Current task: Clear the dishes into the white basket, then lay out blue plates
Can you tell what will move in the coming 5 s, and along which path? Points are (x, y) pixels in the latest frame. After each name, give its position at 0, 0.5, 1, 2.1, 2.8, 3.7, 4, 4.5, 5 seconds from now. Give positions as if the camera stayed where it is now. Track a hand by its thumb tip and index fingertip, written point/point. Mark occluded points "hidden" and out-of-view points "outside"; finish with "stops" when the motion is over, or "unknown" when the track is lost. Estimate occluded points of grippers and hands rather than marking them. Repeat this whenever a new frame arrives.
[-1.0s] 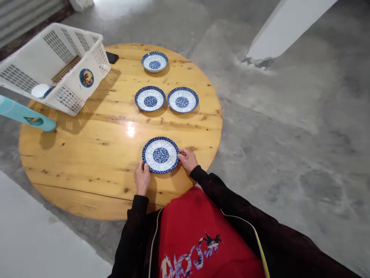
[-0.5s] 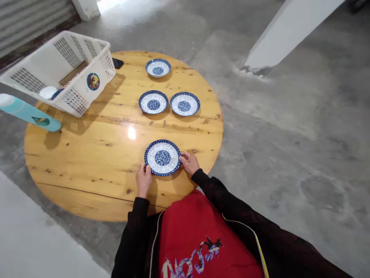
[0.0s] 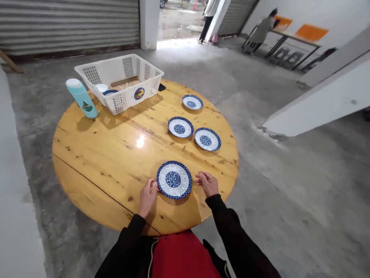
blue and white patterned plate: (180, 127) (180, 127) (177, 134) (104, 150) (101, 146) (106, 144) stops
left hand: (157, 182)/(158, 183) (145, 194)/(145, 193) (145, 186)/(148, 186) (93, 160)/(94, 162) (90, 156)/(90, 159) (95, 155)/(94, 158) (95, 156)/(95, 159) (90, 163)/(92, 162) (99, 176)/(101, 175)
right hand: (199, 173)/(199, 174) (185, 138)/(186, 139) (180, 140)/(181, 141) unknown

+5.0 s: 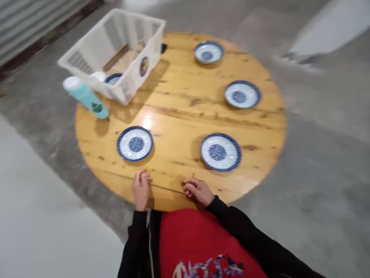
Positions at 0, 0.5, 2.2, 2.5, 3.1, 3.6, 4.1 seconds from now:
left hand: (145, 175)/(145, 173) (163, 162)/(162, 161) (186, 158)/(186, 160) (142, 157)/(145, 159) (136, 158)/(137, 160) stops
right hand: (184, 186)/(184, 184) (234, 167)/(233, 170) (231, 164)/(231, 164) unknown

